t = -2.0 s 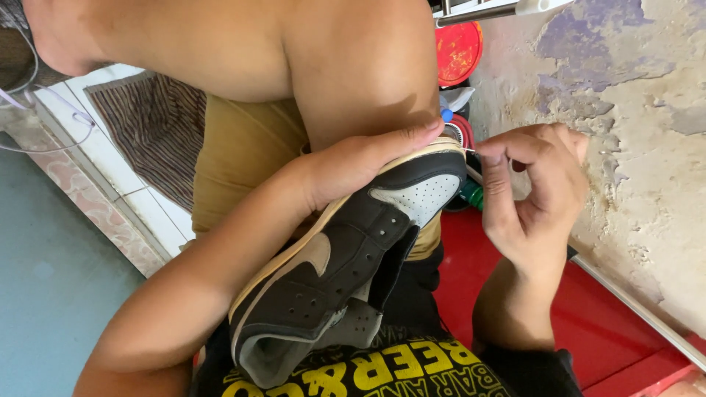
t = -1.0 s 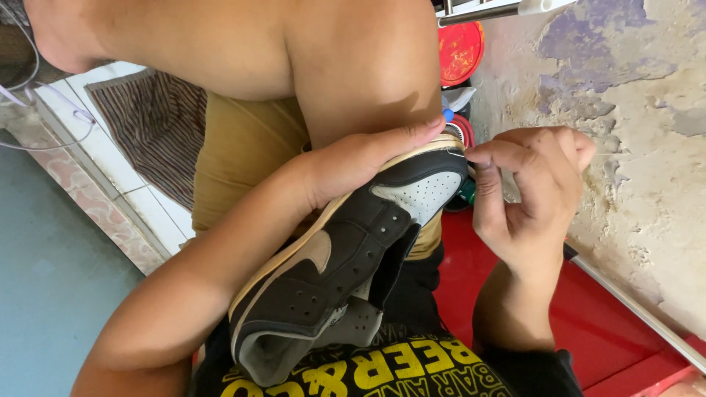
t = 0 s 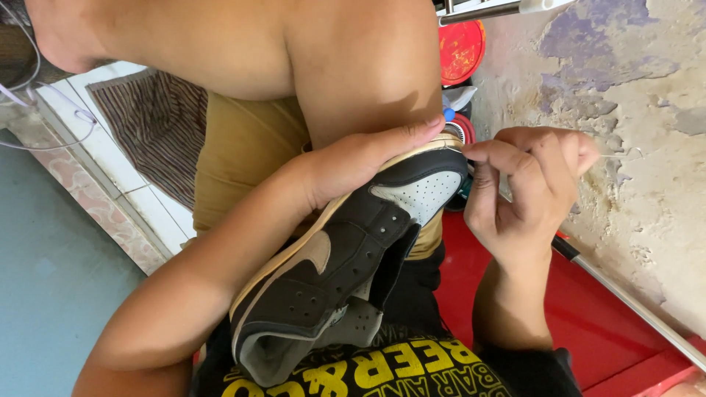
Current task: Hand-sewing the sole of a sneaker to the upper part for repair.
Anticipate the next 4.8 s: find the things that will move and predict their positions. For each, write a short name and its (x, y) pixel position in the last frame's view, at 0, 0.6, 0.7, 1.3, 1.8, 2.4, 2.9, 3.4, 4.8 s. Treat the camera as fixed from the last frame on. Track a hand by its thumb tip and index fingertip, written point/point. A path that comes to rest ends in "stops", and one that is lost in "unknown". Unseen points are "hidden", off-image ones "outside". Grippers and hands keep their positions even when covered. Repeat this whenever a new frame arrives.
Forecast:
black and grey sneaker: (342, 254) (344, 256) (345, 258) (346, 262) (344, 268) (348, 273) (350, 273) (349, 279) (341, 290)
double-ended metal pick with white handle: (529, 159) (524, 152) (533, 145) (549, 133) (534, 124) (532, 131) (563, 149) (536, 134) (602, 226)
left hand: (440, 117)/(464, 163) (445, 124)/(473, 146) (449, 124)/(467, 147) (453, 132)/(478, 134) (447, 125)/(473, 121) (448, 124)/(484, 139) (457, 132)/(477, 129) (458, 143)/(475, 138) (412, 146)/(455, 183)
right hand: (491, 143)/(470, 153) (471, 152)/(466, 151) (469, 152)/(463, 149) (460, 150)/(487, 157) (455, 143)/(478, 161) (475, 152)/(485, 161) (470, 164)/(484, 165) (457, 157)/(474, 153) (567, 207)/(562, 232)

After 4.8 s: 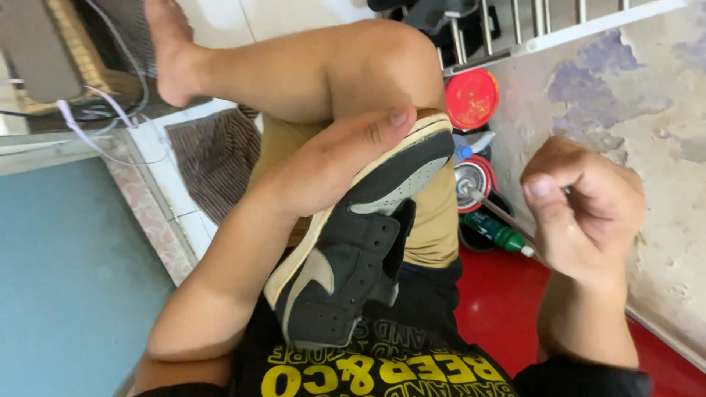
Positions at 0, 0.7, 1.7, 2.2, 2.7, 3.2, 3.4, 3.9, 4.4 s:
black and grey sneaker: (355, 229) (184, 265) (196, 261) (195, 260) (206, 256) (226, 250) (213, 254) (208, 249) (189, 251)
double-ended metal pick with white handle: (565, 190) (292, 209) (296, 213) (300, 219) (311, 211) (297, 190) (282, 194) (274, 190) (259, 206)
left hand: (404, 110)/(443, 154) (84, 300)/(142, 164) (124, 302)/(172, 165) (124, 302)/(172, 164) (124, 296)/(193, 159) (173, 260)/(135, 201) (187, 266)/(152, 246) (158, 262)/(148, 252) (131, 267)/(131, 258)
right hand: (535, 175)/(537, 201) (259, 236)/(241, 229) (270, 224)/(242, 231) (269, 234)/(244, 238) (292, 214)/(277, 197) (252, 231)/(229, 176) (237, 235)/(212, 177) (229, 231)/(205, 169) (210, 230)/(184, 168)

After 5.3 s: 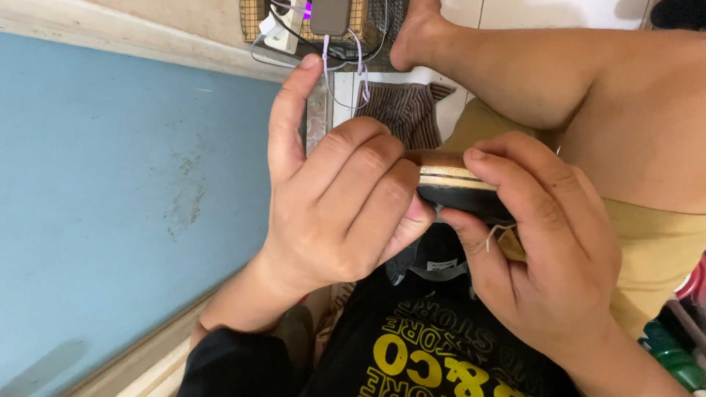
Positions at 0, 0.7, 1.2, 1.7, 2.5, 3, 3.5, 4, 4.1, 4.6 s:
black and grey sneaker: (447, 210) (459, 202) (475, 207) (463, 210) (475, 207) (474, 206) stops
double-ended metal pick with white handle: (535, 215) (564, 195) (591, 182) (562, 173) (579, 220) (576, 224) (572, 225) (566, 227) (564, 227) (571, 226)
left hand: (413, 185)/(404, 173) (370, 153)/(376, 171) (434, 170)/(448, 145) (428, 236)/(438, 161) (452, 193)/(518, 125) (455, 190)/(517, 119) stops
right hand: (455, 213)/(476, 156) (479, 186)/(510, 135) (508, 190)/(534, 135) (495, 209)/(499, 146) (523, 208)/(509, 203) (519, 205)/(508, 204) (523, 202)/(507, 207) (513, 204)/(498, 210) (507, 207)/(497, 210) (524, 200)/(508, 206)

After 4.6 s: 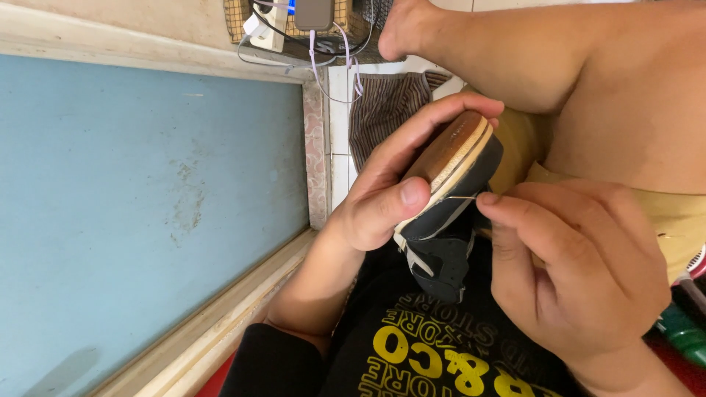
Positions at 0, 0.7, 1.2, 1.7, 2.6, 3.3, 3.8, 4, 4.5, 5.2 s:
double-ended metal pick with white handle: (557, 216) (538, 218) (528, 222) (512, 233) (523, 226) (521, 227) (509, 230) (506, 229) (504, 230) (500, 228)
left hand: (423, 188)/(494, 107) (415, 183)/(488, 103) (413, 180)/(485, 103) (408, 176)/(477, 99) (416, 176)/(483, 99) (412, 174)/(480, 97) (410, 175)/(478, 98) stops
right hand: (509, 191)/(492, 198) (486, 196)/(478, 197) (478, 204)/(473, 199) (467, 211)/(464, 202) (479, 202)/(476, 200) (474, 200)/(473, 201) (464, 205)/(462, 201) (463, 206)/(460, 203) (460, 210)/(465, 204) (459, 215)/(464, 202)

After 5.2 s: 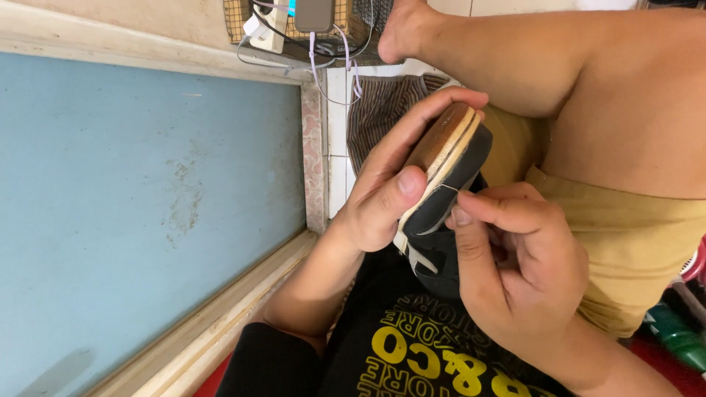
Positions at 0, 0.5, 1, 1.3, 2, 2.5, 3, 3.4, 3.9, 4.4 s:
double-ended metal pick with white handle: (504, 229) (518, 229) (516, 229) (516, 230) (512, 231) (532, 233) (529, 231) (527, 232) (523, 234) (534, 231)
left hand: (418, 176)/(479, 100) (418, 176)/(483, 101) (419, 175)/(482, 98) (419, 177)/(483, 99) (419, 175)/(482, 98) (419, 171)/(494, 105) (417, 169)/(492, 105) (417, 175)/(486, 102) (417, 174)/(488, 103) (423, 172)/(492, 102)
right hand: (463, 216)/(468, 203) (475, 204)/(472, 200) (474, 201)/(473, 199) (474, 203)/(471, 199) (472, 201)/(470, 197) (489, 207)/(490, 203) (486, 204)/(483, 205) (484, 203)/(478, 204) (477, 208)/(478, 209) (487, 208)/(491, 209)

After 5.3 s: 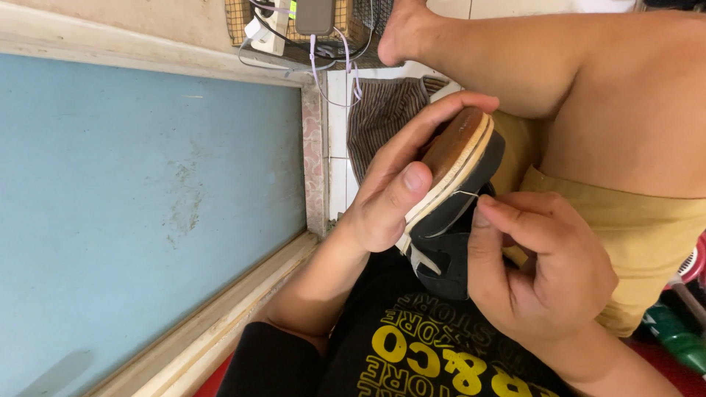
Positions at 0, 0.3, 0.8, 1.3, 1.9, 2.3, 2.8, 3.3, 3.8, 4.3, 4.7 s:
double-ended metal pick with white handle: (527, 233) (527, 233) (523, 234) (515, 237) (513, 227) (514, 222) (517, 218) (530, 230) (522, 230) (528, 226) (570, 224)
left hand: (420, 171)/(491, 104) (419, 171)/(490, 105) (418, 174)/(488, 105) (420, 173)/(486, 106) (419, 168)/(485, 103) (417, 169)/(482, 101) (419, 168)/(483, 100) (424, 166)/(485, 97) (424, 167)/(486, 100) (434, 172)/(495, 102) (450, 210)/(487, 96)
right hand: (485, 203)/(479, 205) (483, 205)/(479, 205) (478, 208)/(475, 208) (476, 213)/(482, 208) (473, 218)/(482, 206) (473, 220)/(480, 204) (475, 219)/(477, 205) (487, 204)/(493, 206) (481, 207)/(489, 204) (487, 213)/(500, 200) (542, 202)/(535, 184)

